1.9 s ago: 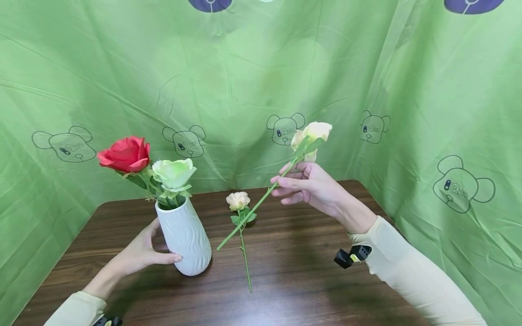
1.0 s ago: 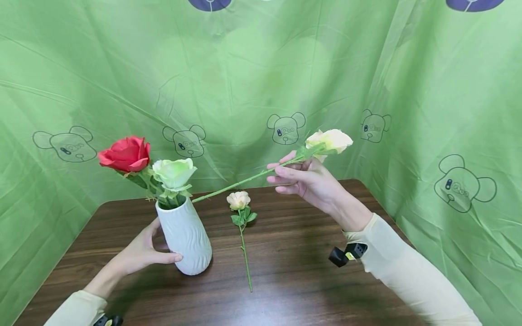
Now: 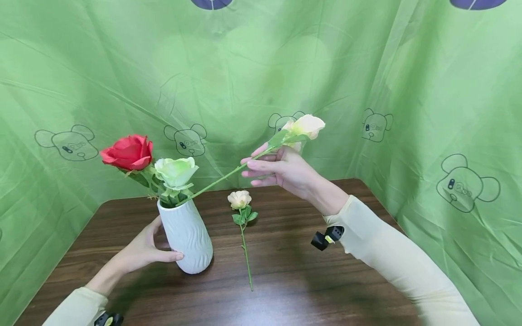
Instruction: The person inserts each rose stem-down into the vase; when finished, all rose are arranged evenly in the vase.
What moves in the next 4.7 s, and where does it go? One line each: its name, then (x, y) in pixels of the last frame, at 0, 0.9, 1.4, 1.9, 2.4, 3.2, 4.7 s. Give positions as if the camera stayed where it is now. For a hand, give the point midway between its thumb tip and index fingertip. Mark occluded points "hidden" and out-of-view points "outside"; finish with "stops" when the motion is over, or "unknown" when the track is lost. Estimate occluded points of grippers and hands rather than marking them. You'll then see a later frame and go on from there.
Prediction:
peach rose with stem: (263, 153) (244, 146) (227, 148) (206, 147) (192, 151) (187, 164) (187, 165)
right hand: (249, 162) (230, 156) (213, 164) (197, 164) (187, 174) (186, 188) (241, 234)

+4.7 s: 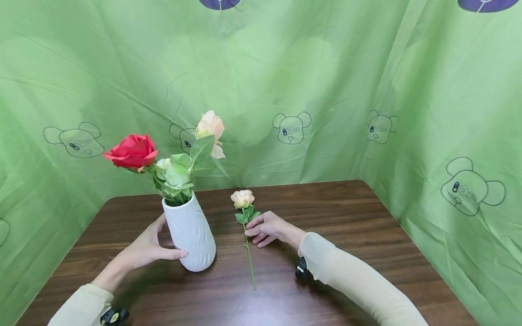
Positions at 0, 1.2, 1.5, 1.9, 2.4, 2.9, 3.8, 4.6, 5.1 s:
peach rose with stem: (245, 225) (245, 226) (246, 226) (246, 226) (246, 226) (247, 226) (251, 224) (253, 214) (266, 214)
right hand: (244, 233) (242, 236) (242, 236) (244, 235) (244, 236) (245, 234) (247, 224) (248, 212) (264, 211)

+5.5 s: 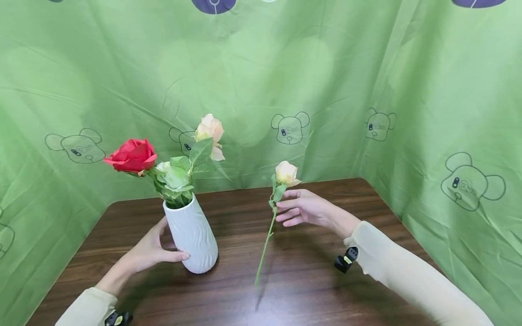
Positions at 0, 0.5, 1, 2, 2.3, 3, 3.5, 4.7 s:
peach rose with stem: (275, 210) (282, 200) (283, 190) (275, 166) (265, 157) (255, 155) (240, 157) (199, 165)
right hand: (275, 204) (287, 198) (289, 188) (284, 164) (275, 160) (259, 155) (241, 160) (197, 174)

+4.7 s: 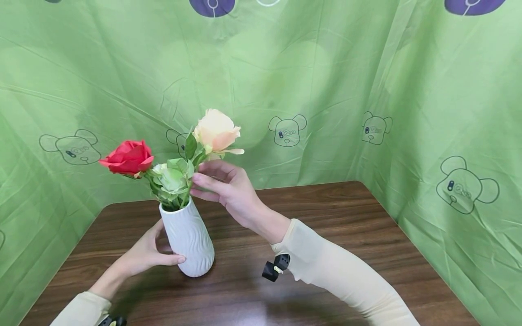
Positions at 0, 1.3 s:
peach rose with stem: (196, 167) (180, 194)
right hand: (194, 176) (212, 199)

